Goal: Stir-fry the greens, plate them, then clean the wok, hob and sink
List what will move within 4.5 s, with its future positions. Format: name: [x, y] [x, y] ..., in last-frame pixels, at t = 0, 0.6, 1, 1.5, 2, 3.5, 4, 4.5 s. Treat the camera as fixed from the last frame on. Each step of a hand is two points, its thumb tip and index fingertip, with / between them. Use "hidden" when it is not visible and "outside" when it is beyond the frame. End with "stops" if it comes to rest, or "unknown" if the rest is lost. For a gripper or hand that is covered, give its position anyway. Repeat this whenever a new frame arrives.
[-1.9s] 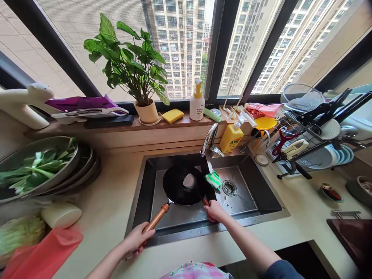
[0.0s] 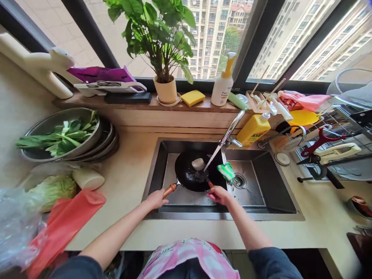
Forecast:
metal spatula with wooden handle: [205, 175] [200, 174] [209, 177] [213, 184] [207, 185] [209, 164] [206, 171] [203, 179]
left hand: [167, 201]/[166, 196] [165, 199]/[167, 194] [165, 200]/[167, 195] [166, 199]/[168, 196] [168, 199]/[168, 195] [165, 198]/[167, 195] [172, 201]/[171, 201] [173, 204]/[174, 198]
right hand: [210, 194]/[208, 193] [203, 182]/[202, 180] [221, 193]/[220, 186] [232, 205]/[226, 193] [222, 203]/[216, 191] [218, 167]/[219, 170] unknown

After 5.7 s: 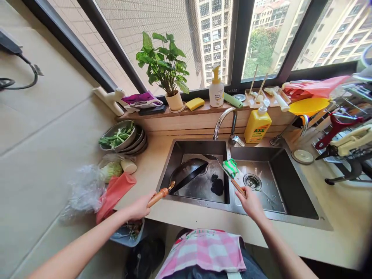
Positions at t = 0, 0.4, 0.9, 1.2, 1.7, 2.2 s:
black wok with wooden handle: [187, 174] [180, 172] [173, 169] [172, 169] stops
metal spatula with wooden handle: [224, 170] [222, 185] [211, 199] [209, 199] [207, 199] [217, 179]
left hand: [147, 210]/[157, 200] [147, 222]/[152, 217] [154, 226]/[155, 221] [156, 226]/[157, 221] [157, 227]/[158, 223] [159, 226]/[158, 224]
right hand: [236, 191]/[239, 192] [226, 216]/[226, 217] [215, 225]/[217, 225] [213, 228]/[215, 227] [212, 227]/[214, 226] [208, 230]/[214, 219]

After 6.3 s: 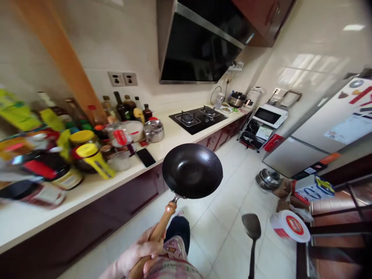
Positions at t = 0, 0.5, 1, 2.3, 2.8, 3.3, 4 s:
black wok with wooden handle: [192, 170] [201, 114] [197, 102] hidden hidden hidden hidden
left hand: [160, 246]/[164, 238] [196, 137]/[195, 137] [205, 117]/[202, 118] [148, 197]/[151, 201] unknown

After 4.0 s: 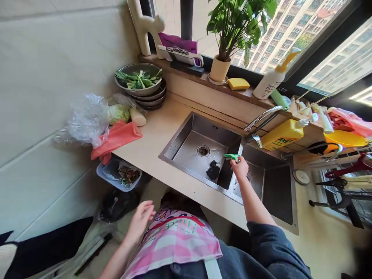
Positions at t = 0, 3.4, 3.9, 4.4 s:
green and white striped cloth: [232, 157] [218, 145] [223, 146] [227, 145]
right hand: [232, 160]/[234, 159] [220, 147]/[219, 146] [222, 145]/[223, 144] [237, 137]/[235, 139]

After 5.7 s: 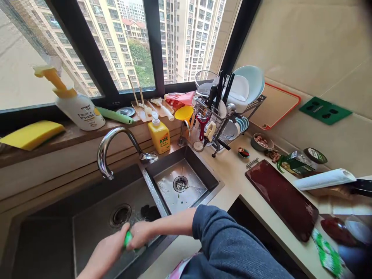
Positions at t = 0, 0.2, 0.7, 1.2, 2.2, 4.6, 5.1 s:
green and white striped cloth: [127, 239] [127, 237] [104, 278] [123, 222] outside hidden hidden
left hand: [122, 246]/[131, 234] [125, 244]/[128, 237] [141, 247]/[121, 263] [120, 233]/[119, 217] [100, 274]/outside unknown
right hand: [123, 250]/[134, 244] [128, 253]/[130, 241] [118, 248]/[108, 248] [125, 227]/[123, 225] outside unknown

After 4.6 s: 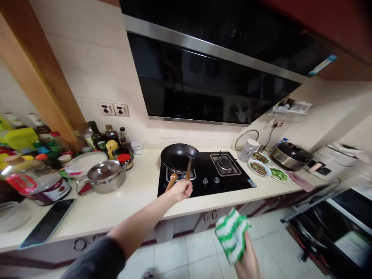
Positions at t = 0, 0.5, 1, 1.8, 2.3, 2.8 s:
metal spatula with wooden handle: [189, 164] [197, 177] [189, 149] [161, 168] [162, 165] [165, 165]
green and white striped cloth: [232, 235] [208, 153] [188, 156] [188, 163] [184, 152] hidden
left hand: [193, 182]/[192, 184] [179, 204]/[177, 208] [190, 169]/[188, 178] [167, 188]/[169, 193] [169, 186]/[171, 192] [171, 184]/[172, 188]
right hand: [244, 218]/[233, 208] [214, 154]/[210, 155] [192, 157]/[191, 154] [186, 166]/[181, 165] [181, 157]/[177, 157] unknown

